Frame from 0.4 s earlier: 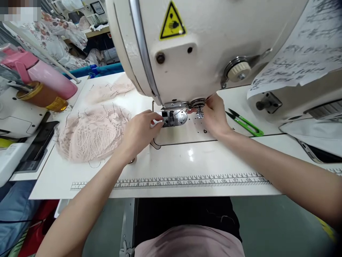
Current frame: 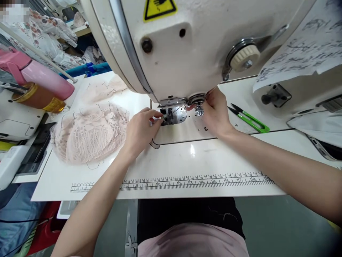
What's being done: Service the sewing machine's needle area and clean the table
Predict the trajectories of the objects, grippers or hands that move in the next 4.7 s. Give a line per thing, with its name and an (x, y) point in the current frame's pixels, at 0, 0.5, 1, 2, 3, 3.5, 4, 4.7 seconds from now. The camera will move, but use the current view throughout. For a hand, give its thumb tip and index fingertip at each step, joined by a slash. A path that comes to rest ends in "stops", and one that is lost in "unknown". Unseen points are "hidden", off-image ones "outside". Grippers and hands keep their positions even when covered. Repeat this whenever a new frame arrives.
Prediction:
wooden-handled awl: hidden hidden hidden hidden (188, 110) (190, 112) (187, 119) (183, 115)

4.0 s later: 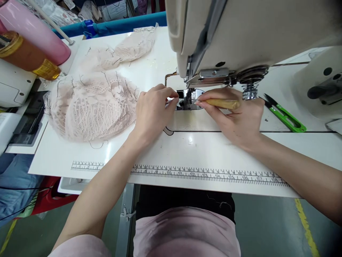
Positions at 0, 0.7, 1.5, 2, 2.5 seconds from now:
wooden-handled awl: (220, 104) (214, 98) (220, 96) (220, 99) (216, 111)
left hand: (173, 98)/(177, 100) (173, 98)/(178, 98) (171, 98)/(176, 99) (175, 102)/(181, 103) (165, 97)/(172, 100)
right hand: (203, 104)/(198, 104) (198, 101)/(194, 104) (202, 101)/(199, 101) (200, 103)/(196, 104) (199, 110)/(192, 106)

